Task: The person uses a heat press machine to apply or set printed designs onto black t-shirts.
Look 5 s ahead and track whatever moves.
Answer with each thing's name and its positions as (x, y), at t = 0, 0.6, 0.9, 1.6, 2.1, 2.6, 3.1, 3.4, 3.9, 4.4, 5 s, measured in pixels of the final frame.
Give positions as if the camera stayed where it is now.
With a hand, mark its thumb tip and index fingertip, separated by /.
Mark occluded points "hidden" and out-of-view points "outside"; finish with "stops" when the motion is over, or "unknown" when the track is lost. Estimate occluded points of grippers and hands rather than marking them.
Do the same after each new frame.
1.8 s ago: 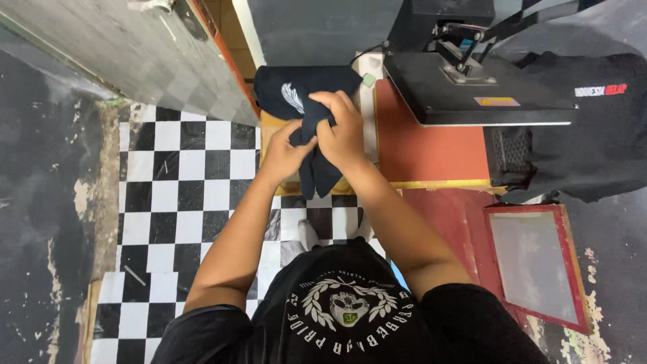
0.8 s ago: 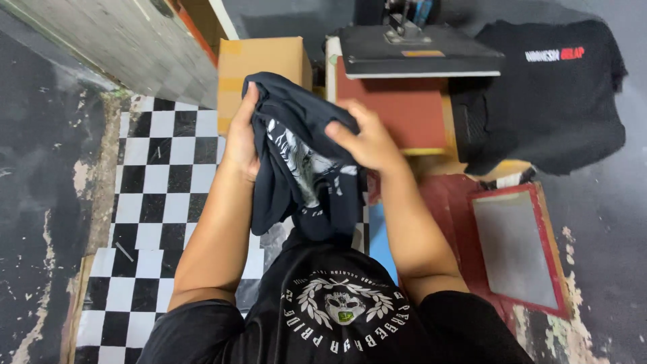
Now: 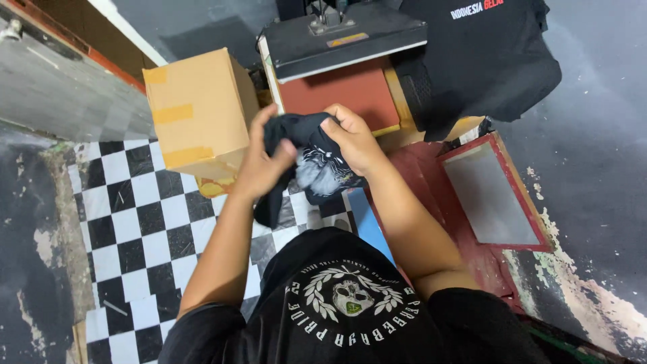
black t-shirt with Forever Green print: (308, 162) (317, 161) (334, 161) (360, 149) (325, 147) (320, 147) (333, 144) (333, 134) (333, 118) (322, 138) (320, 145)
left hand: (292, 142)/(273, 109) (297, 138)/(296, 133) (306, 129)/(302, 123) (337, 156)/(326, 150) (289, 116)/(297, 116) (274, 114)/(275, 119) (255, 143)/(255, 123) (255, 130)/(238, 123) (319, 135)/(316, 131) (276, 127)/(284, 128) (255, 125)/(273, 120)
right hand: (324, 120)/(319, 122) (325, 151)/(329, 139) (343, 129)/(343, 125) (376, 93)/(373, 102) (351, 150)/(351, 114) (342, 127)/(342, 114) (340, 123)/(335, 113) (352, 110)/(343, 98) (361, 68)/(338, 52) (339, 81)/(355, 38) (330, 132)/(334, 125)

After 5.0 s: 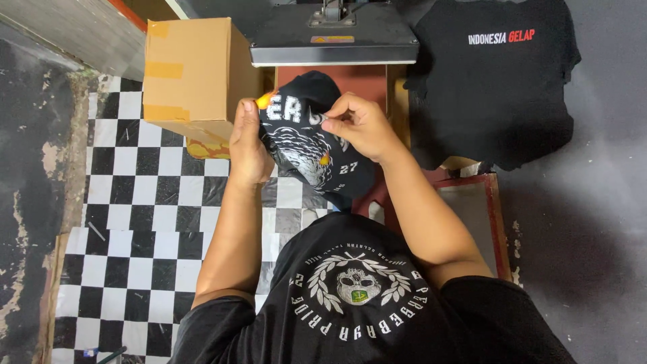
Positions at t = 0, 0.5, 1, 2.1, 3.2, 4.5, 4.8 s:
black t-shirt with Forever Green print: (311, 136) (302, 137) (309, 143) (321, 150) (334, 144) (324, 141) (344, 137)
left hand: (247, 101)/(267, 100) (253, 108)/(255, 113) (289, 121)/(275, 107) (316, 131)/(301, 125) (313, 130)/(297, 99) (294, 102)/(297, 94) (323, 140)/(324, 131)
right hand: (325, 126)/(329, 119) (331, 116)/(339, 112) (331, 108)/(330, 109) (332, 119)/(335, 117) (334, 114)/(331, 112) (346, 121)/(351, 112) (354, 101)/(362, 94)

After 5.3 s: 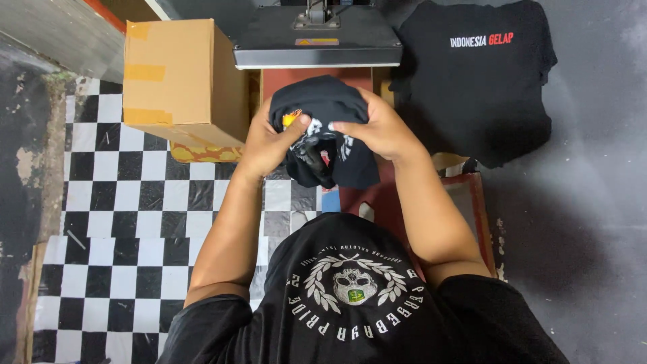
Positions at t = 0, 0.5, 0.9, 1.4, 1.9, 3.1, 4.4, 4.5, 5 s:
black t-shirt with Forever Green print: (321, 129) (321, 133) (325, 135) (323, 138) (325, 141) (333, 129) (329, 128) (327, 134) (336, 139)
left hand: (304, 116)/(302, 97) (310, 121)/(302, 101) (320, 129)/(309, 95) (316, 135)/(309, 99) (297, 125)/(292, 119) (317, 125)/(306, 104) (292, 147)/(287, 126) (298, 146)/(292, 136) (318, 122)/(322, 110)
right hand: (335, 129)/(333, 95) (327, 123)/(323, 111) (335, 123)/(329, 110) (334, 128)/(326, 109) (346, 120)/(345, 104) (341, 126)/(335, 111) (351, 113)/(350, 97) (347, 117)/(347, 101) (369, 105)/(371, 88)

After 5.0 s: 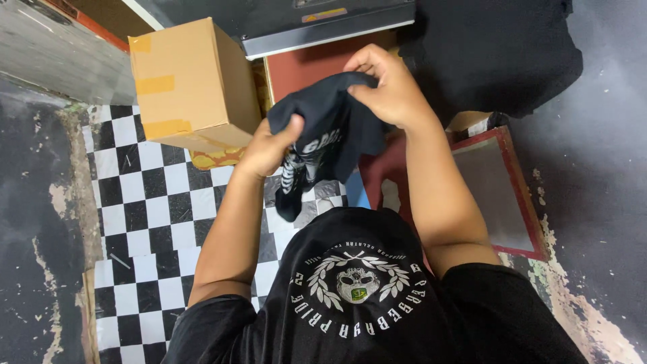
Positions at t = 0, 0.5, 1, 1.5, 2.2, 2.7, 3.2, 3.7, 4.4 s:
black t-shirt with Forever Green print: (320, 131) (297, 123) (321, 119) (322, 126) (327, 126) (330, 127) (316, 117) (312, 123) (296, 135)
left hand: (299, 118)/(303, 103) (254, 85)/(291, 79) (302, 147)/(296, 107) (300, 124)/(293, 107) (272, 111)/(280, 117) (296, 123)/(298, 126) (271, 113)/(268, 118) (288, 129)/(273, 114) (254, 91)/(284, 87)
right hand: (349, 91)/(348, 73) (329, 118)/(318, 102) (345, 75)/(343, 83) (344, 102)/(343, 101) (350, 93)/(338, 86) (365, 73)/(351, 63) (353, 81)/(354, 82) (357, 71)/(359, 78) (321, 129)/(324, 113)

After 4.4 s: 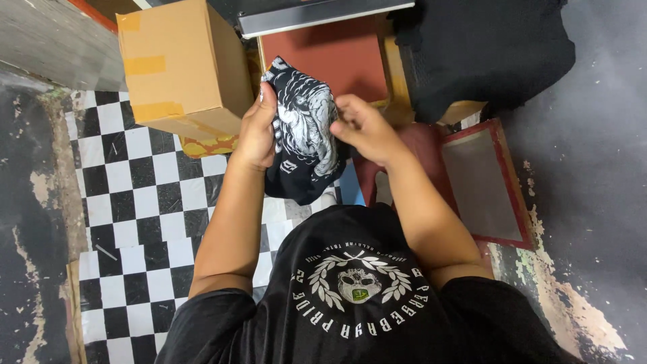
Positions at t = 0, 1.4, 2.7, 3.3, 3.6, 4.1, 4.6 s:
black t-shirt with Forever Green print: (305, 129) (331, 119) (335, 120) (328, 125) (331, 127) (342, 139) (336, 142)
left hand: (263, 84)/(293, 79) (335, 120)/(303, 68) (336, 122)/(306, 64) (326, 123)/(301, 67) (304, 97)/(300, 72) (350, 160)/(363, 118) (311, 131)/(306, 115)
right hand: (331, 123)/(333, 107) (361, 95)/(363, 102) (367, 102)/(372, 112) (349, 123)/(348, 114) (363, 116)/(362, 109) (363, 150)/(339, 89) (357, 128)/(364, 112)

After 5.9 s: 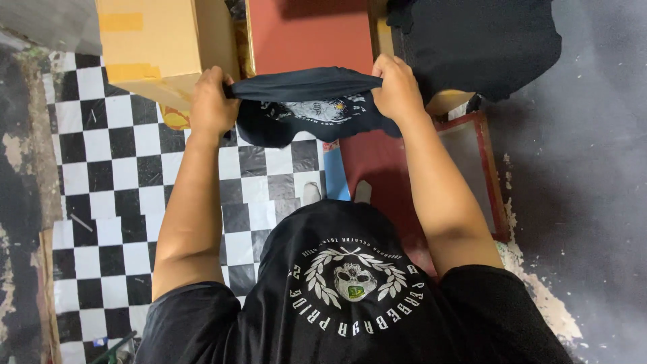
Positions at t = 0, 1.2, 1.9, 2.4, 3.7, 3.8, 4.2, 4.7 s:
black t-shirt with Forever Green print: (311, 103) (316, 108) (326, 105) (328, 72) (326, 86) (323, 81) (321, 67) (336, 63)
left hand: (230, 97)/(225, 83) (235, 91)/(233, 84) (243, 105)/(237, 107) (297, 81)/(276, 47) (277, 112)/(272, 125) (269, 100)/(267, 106) (261, 61)/(247, 46) (297, 76)/(288, 80)
right hand: (377, 88)/(380, 77) (398, 90)/(399, 87) (400, 101)/(402, 97) (367, 64)/(379, 34) (380, 105)/(390, 112) (381, 95)/(386, 97) (386, 53)/(392, 31) (377, 76)/(385, 74)

